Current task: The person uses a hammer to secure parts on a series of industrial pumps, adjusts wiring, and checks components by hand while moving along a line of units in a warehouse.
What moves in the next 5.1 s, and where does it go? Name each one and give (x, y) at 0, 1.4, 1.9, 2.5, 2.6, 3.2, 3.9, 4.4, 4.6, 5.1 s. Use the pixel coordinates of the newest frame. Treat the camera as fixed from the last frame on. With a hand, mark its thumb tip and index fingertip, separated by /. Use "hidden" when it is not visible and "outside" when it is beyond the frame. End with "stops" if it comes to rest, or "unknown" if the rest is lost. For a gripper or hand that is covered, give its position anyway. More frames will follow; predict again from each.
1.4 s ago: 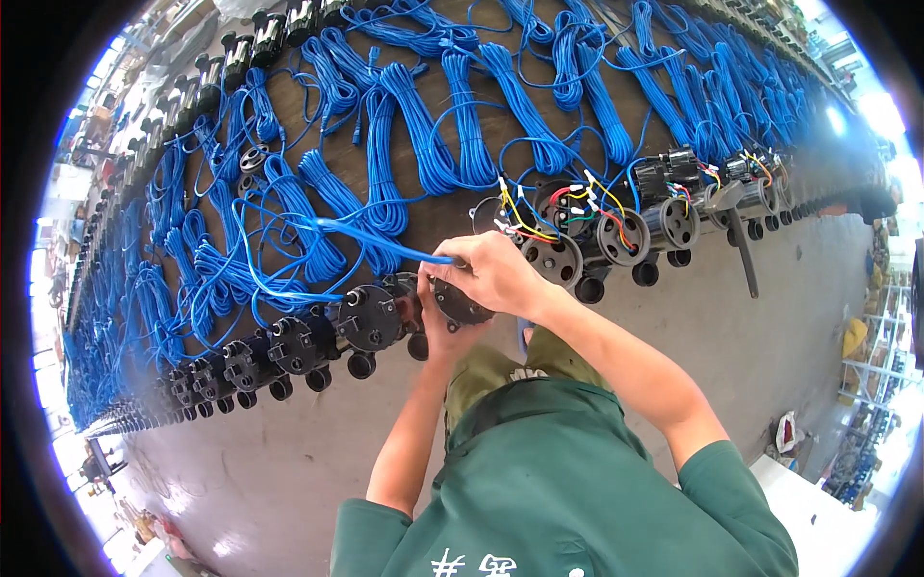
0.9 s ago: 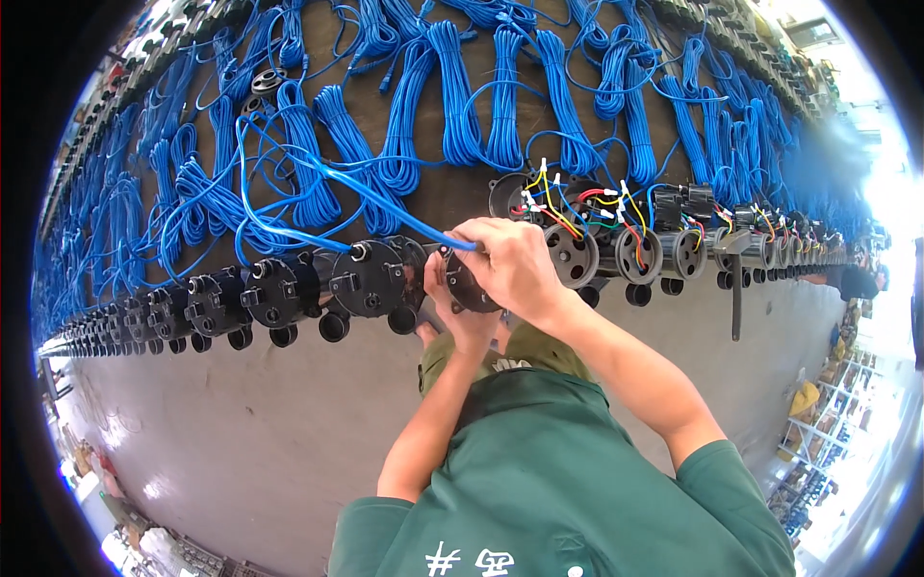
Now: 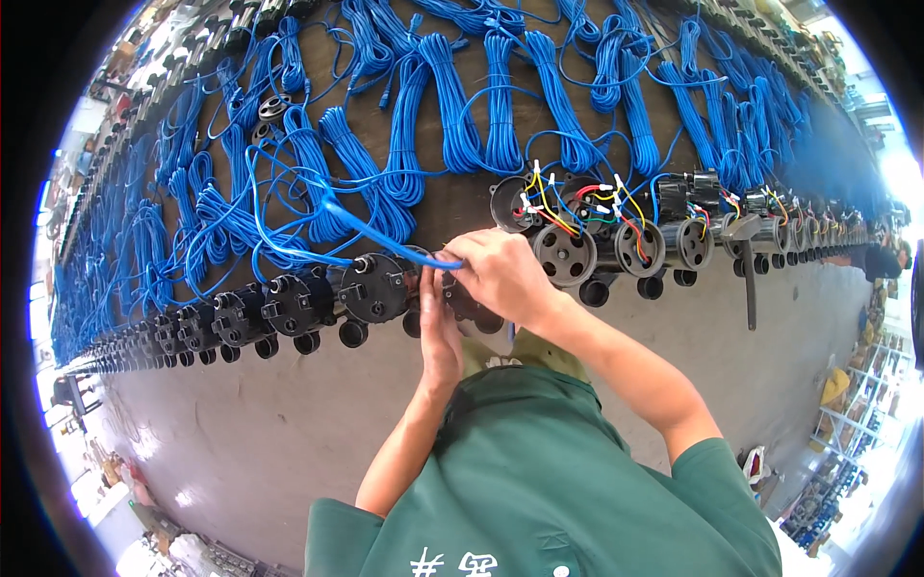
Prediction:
steel hammer with dark handle: (745, 245) (594, 286) (555, 255) (545, 260) (649, 263) (487, 294) (586, 268) (571, 362) (537, 356) (529, 388)
black pump cap with blue cable: (469, 293) (486, 281) (494, 268) (496, 266) (498, 267) (504, 264) (491, 269) (480, 283) stops
left hand: (437, 290)/(434, 254) (491, 277)/(472, 242) (500, 272)/(470, 234) (517, 294)/(468, 240) (521, 294)/(470, 241) (515, 293)/(467, 237) (506, 302)/(455, 249) (501, 316)/(492, 307) (504, 309)/(494, 295) (499, 309)/(490, 292)
right hand: (451, 265)/(455, 254) (591, 323)/(597, 312) (565, 311)/(578, 310) (560, 322)/(573, 323) (588, 324)/(598, 321) (510, 325)/(530, 305) (583, 317)/(591, 317) (574, 367)/(581, 353) (558, 365)/(567, 357) (542, 373)/(555, 368)

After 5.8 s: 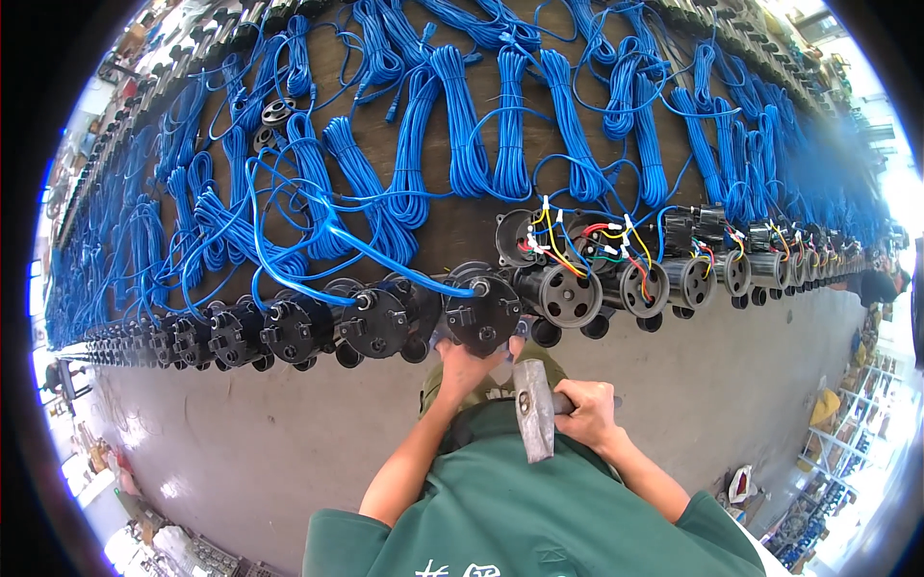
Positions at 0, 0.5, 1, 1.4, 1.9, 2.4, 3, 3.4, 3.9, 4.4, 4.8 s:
steel hammer with dark handle: (540, 408) (557, 383) (542, 315) (524, 317) (535, 453) (533, 427) (564, 381) (552, 387) (539, 407) (583, 379) (536, 329)
left hand: (498, 354)/(486, 333) (508, 354)/(460, 304) (514, 319)/(454, 274) (514, 316)/(453, 271) (507, 344)/(489, 324) (502, 338)/(494, 319) (506, 344)/(491, 317) (498, 340)/(486, 318) (506, 341)/(492, 309) (510, 350)/(437, 296) (515, 322)/(452, 279)
right hand: (549, 405)/(558, 400) (564, 400)/(571, 390) (548, 364)/(566, 359) (531, 364)/(549, 358) (547, 420)/(553, 413) (541, 415)/(552, 411) (556, 397)/(567, 390) (557, 403)/(562, 393) (539, 408)/(549, 402) (566, 405)/(570, 387) (532, 367)/(547, 359)

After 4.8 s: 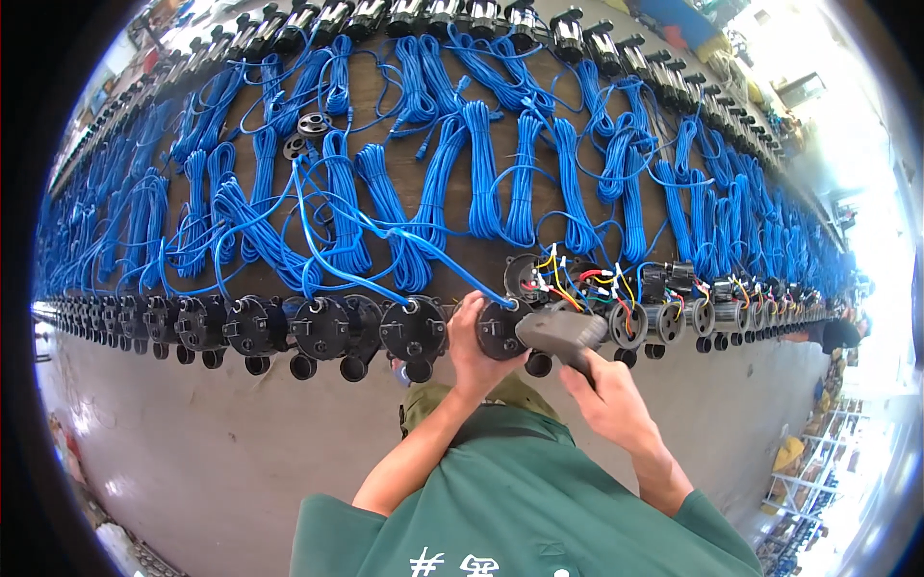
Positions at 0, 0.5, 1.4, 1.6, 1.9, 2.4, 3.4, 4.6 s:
steel hammer with dark handle: (563, 338) (622, 344) (713, 324) stops
black pump cap with blue cable: (525, 277) (525, 277) (501, 254) (537, 249) (586, 247) (612, 275) (611, 289) (590, 302)
left hand: (522, 346)/(478, 302) (523, 340)/(479, 295) (490, 243)/(490, 236) (523, 227)/(524, 220) (577, 260)/(586, 253) (580, 284)/(581, 287) (600, 323)/(588, 320) (575, 333)/(546, 302)
right hand: (558, 369)/(566, 366) (619, 366)/(620, 368) (581, 261)/(573, 251) (587, 261)/(584, 253) (620, 243)/(610, 263) (611, 233)/(576, 240) (611, 239)/(596, 254) (602, 260)/(594, 263)

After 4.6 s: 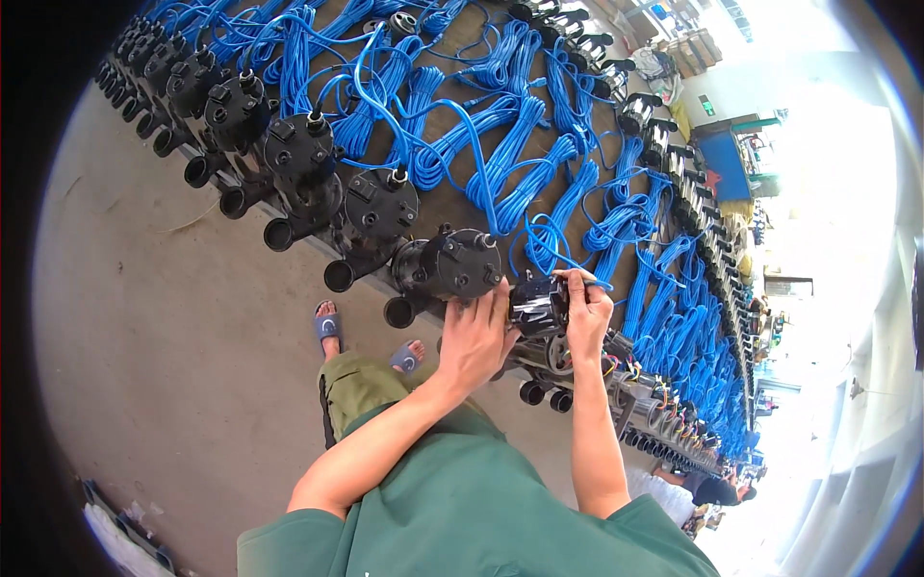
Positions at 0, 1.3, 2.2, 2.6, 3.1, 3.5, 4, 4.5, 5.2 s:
steel hammer with dark handle: (630, 401) (630, 401) (630, 401) (624, 403) (617, 368) (587, 365) (582, 351) (581, 348) (623, 351)
black pump cap with blue cable: (540, 304) (509, 310) stops
left hand: (506, 330)/(499, 281) (509, 309)/(511, 280) (504, 314)/(509, 286) (513, 314)/(508, 288) (515, 312)/(510, 285) (510, 312)/(512, 284) (510, 316)/(507, 287) (517, 319)/(513, 278) (507, 349)/(511, 283)
right hand: (572, 272)/(561, 274) (652, 209)/(631, 201) (491, 391)/(500, 385) (599, 432)/(612, 436) (587, 395)/(588, 397) (565, 388)/(575, 381) (560, 388)/(569, 378) (560, 387)/(565, 381) (593, 382)/(597, 371)

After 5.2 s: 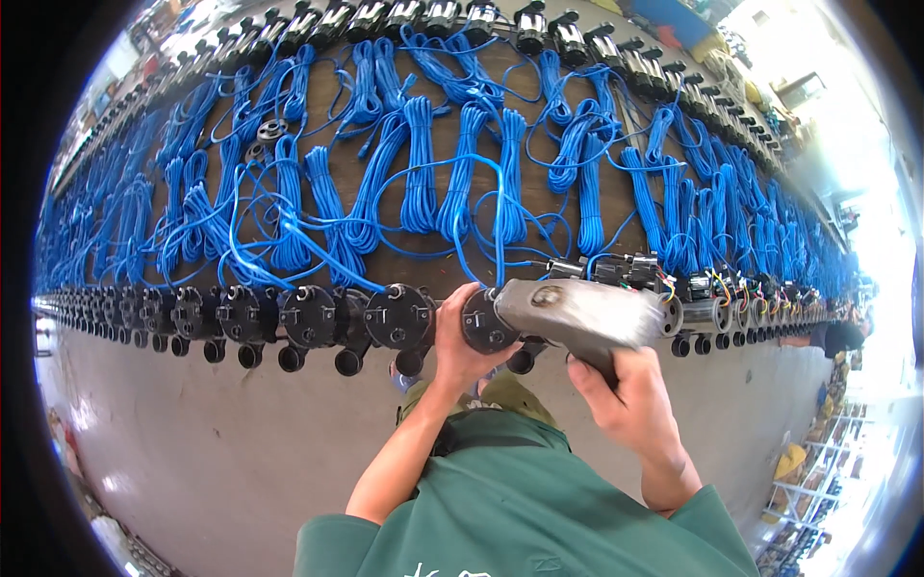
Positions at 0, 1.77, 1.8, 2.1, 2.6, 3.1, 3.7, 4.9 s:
steel hammer with dark handle: (580, 320) (616, 350) (619, 355) (575, 372) (539, 404) (545, 404) (551, 406) (479, 406)
left hand: (512, 346)/(476, 290) (493, 364)/(455, 319) (491, 369)/(455, 329) (485, 365)/(477, 361) (485, 368)/(476, 350) (487, 371)/(475, 352) (426, 388)/(408, 381) (435, 382)/(423, 354)
right hand: (561, 369)/(569, 350) (577, 383)/(581, 381) (579, 386)/(582, 384) (549, 409)/(561, 420) (529, 426)/(536, 419) (544, 428)/(545, 419) (552, 428)/(553, 422) (487, 432)/(492, 425)

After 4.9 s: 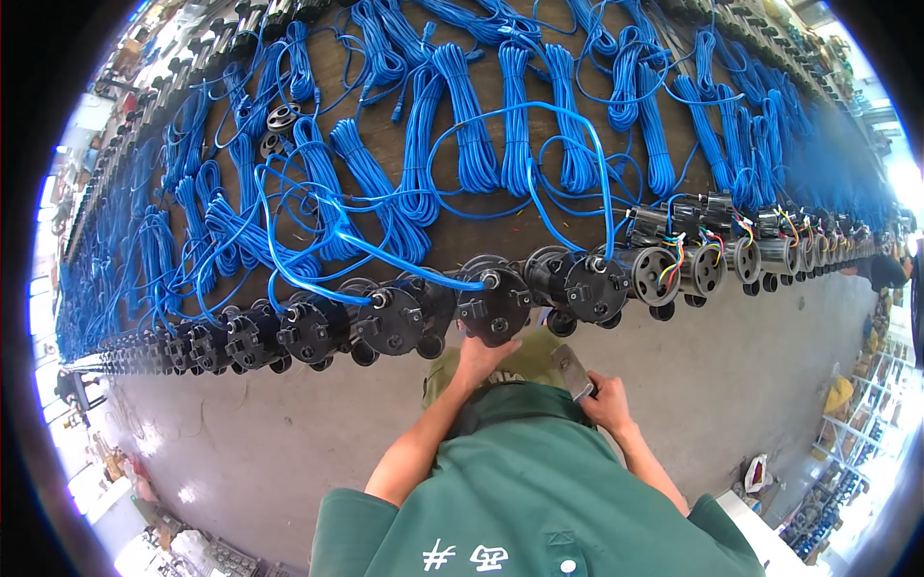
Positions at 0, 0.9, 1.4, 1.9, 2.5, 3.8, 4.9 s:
steel hammer with dark handle: (573, 374) (558, 410) (559, 386) (563, 382) (564, 378) (634, 365) (641, 354)
left hand: (516, 346)/(499, 318) (517, 346)/(505, 325) (513, 344)/(507, 327) (510, 344)/(504, 338) (509, 342)/(499, 326) (565, 332)/(546, 305) (577, 327)/(561, 313)
right hand: (577, 392)/(580, 383) (561, 404)/(568, 396) (558, 394)/(565, 386) (565, 389)/(571, 383) (576, 389)/(580, 386) (641, 377)/(642, 370) (635, 367)/(640, 355)

